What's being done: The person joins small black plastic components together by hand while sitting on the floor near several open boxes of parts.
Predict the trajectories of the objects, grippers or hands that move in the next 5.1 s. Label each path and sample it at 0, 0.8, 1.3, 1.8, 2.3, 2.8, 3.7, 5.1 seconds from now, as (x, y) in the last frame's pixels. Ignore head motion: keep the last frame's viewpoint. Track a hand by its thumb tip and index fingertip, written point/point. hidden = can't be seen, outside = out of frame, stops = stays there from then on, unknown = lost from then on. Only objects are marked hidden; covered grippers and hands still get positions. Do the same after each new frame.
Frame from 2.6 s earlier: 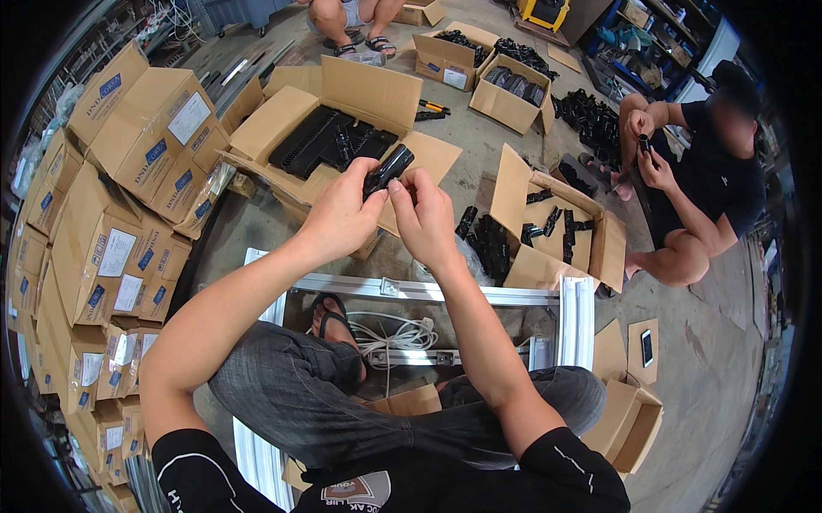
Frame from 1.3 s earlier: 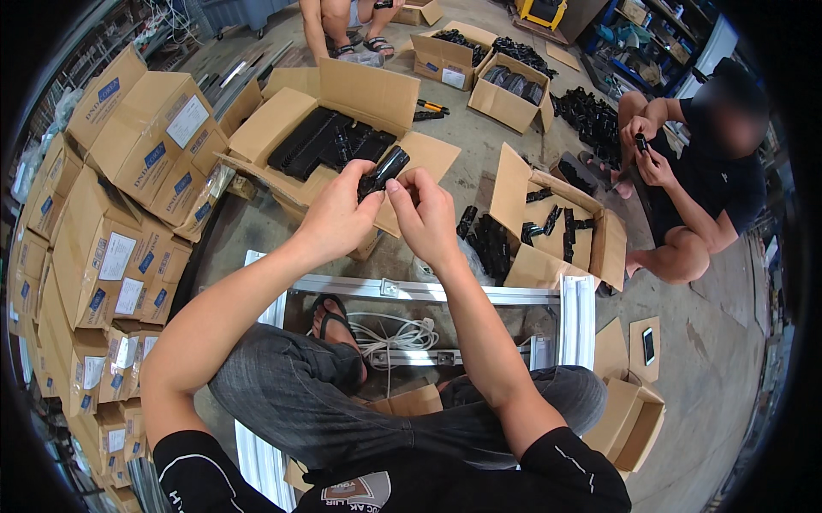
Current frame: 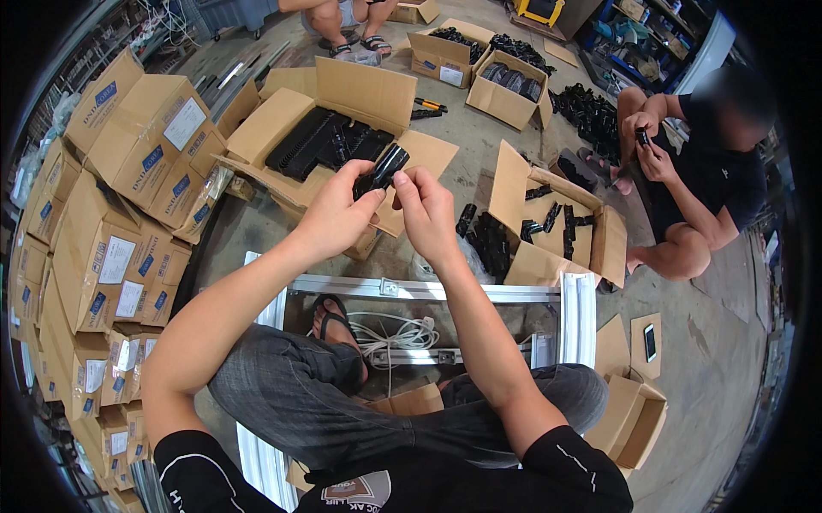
black plastic clamp joint: (379, 174) (374, 185) (381, 179) (380, 177) (379, 194) (379, 200) (394, 199) (380, 194)
left hand: (381, 193)/(377, 173) (377, 184)/(382, 173) (380, 195)/(380, 175) (379, 194)/(378, 174) (383, 210)/(381, 187) (379, 210)/(376, 188) (390, 235)/(390, 226) (356, 214)/(359, 189)
right hand: (396, 179)/(399, 191) (392, 182)/(394, 175) (390, 183)/(398, 192) (389, 184)/(397, 187) (392, 176)/(388, 189) (400, 175)/(390, 189) (412, 172)/(402, 180) (453, 163)/(455, 160)

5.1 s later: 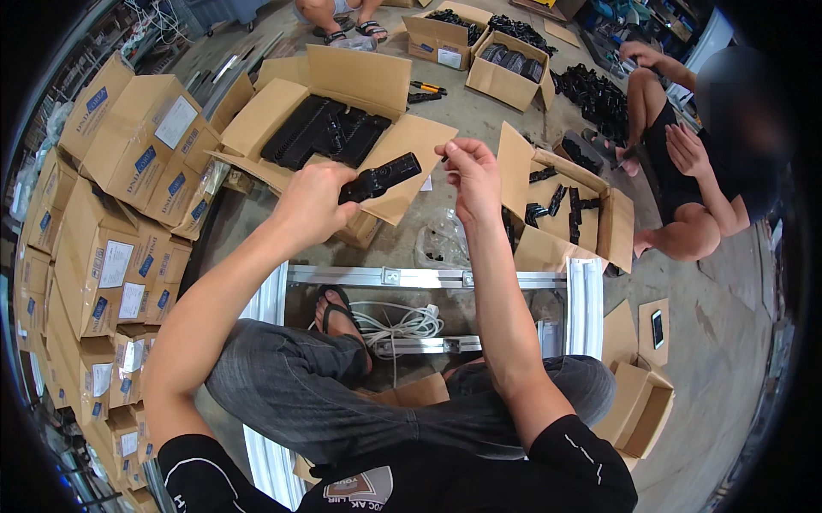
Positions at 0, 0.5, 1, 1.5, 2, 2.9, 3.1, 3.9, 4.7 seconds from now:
black plastic clamp joint: (375, 182) (361, 201) (364, 198) (353, 218) (380, 205) (387, 177) (391, 171) (373, 174) (366, 158)
left hand: (352, 204)/(353, 178) (357, 218)/(352, 200) (351, 218)/(346, 206) (353, 237)/(343, 219) (356, 237)/(361, 220) (381, 180)/(388, 204) (377, 167)/(387, 199) (354, 164)/(374, 199) (348, 143)/(370, 179)
right hand: (451, 146)/(453, 144) (370, 196)/(368, 187) (359, 206)/(360, 201) (368, 221)/(354, 214) (412, 162)/(405, 150) (422, 143)/(398, 165) (446, 150)/(429, 169) (430, 249)/(429, 248) (436, 201)/(438, 202)

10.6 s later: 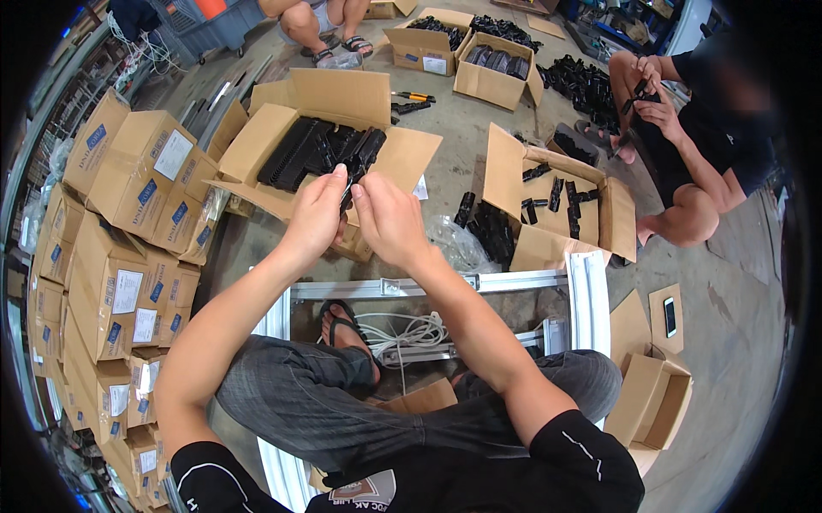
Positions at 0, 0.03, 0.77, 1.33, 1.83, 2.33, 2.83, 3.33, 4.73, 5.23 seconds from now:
black plastic clamp joint: (358, 167) (358, 167) (356, 169) (352, 171) (354, 169) (365, 173) (377, 187) (371, 195) (462, 218) (474, 217)
left hand: (341, 167)/(352, 195) (342, 168)/(352, 196) (341, 165)/(353, 199) (332, 164)/(350, 195) (335, 163)/(350, 197) (343, 166)/(352, 202) (373, 197)/(373, 205) (371, 212)/(365, 198) (362, 239)/(355, 215) (363, 254)/(354, 233)
right hand: (356, 192)/(365, 194) (357, 193)/(366, 194) (358, 191)/(363, 191) (359, 199)/(360, 187) (351, 198)/(365, 198) (388, 159)/(396, 165) (397, 161)/(393, 163) (392, 168)/(381, 160) (467, 201)/(479, 207) (480, 213)/(484, 213)

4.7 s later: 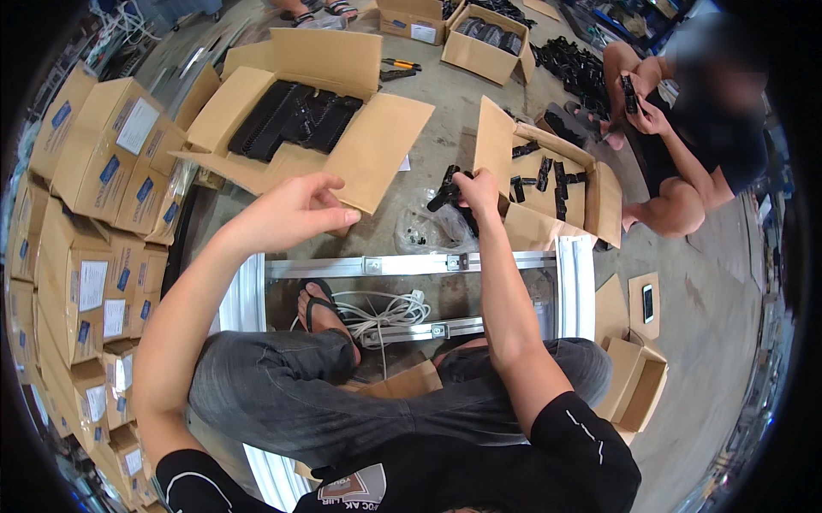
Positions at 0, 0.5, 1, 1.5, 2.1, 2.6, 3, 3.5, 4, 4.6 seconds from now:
black plastic clamp joint: (450, 192) (460, 192) (458, 184) (462, 174) stops
left hand: (350, 218)/(340, 188) (349, 233)/(337, 208) (353, 236)/(342, 213) (328, 221)/(318, 184) (310, 242)/(304, 198) (291, 226)/(301, 196) (295, 241)/(296, 203) (268, 230)/(259, 206) (306, 146)/(309, 125) (307, 157)/(327, 116)
right hand: (457, 175)/(467, 182) (467, 188)/(470, 188) (466, 190)/(464, 197) (470, 193)/(464, 201) (551, 183)/(551, 193) (524, 85)/(540, 92) (511, 104)/(527, 107) (518, 102)/(521, 110) (539, 151)/(545, 159) (491, 172)/(497, 174)

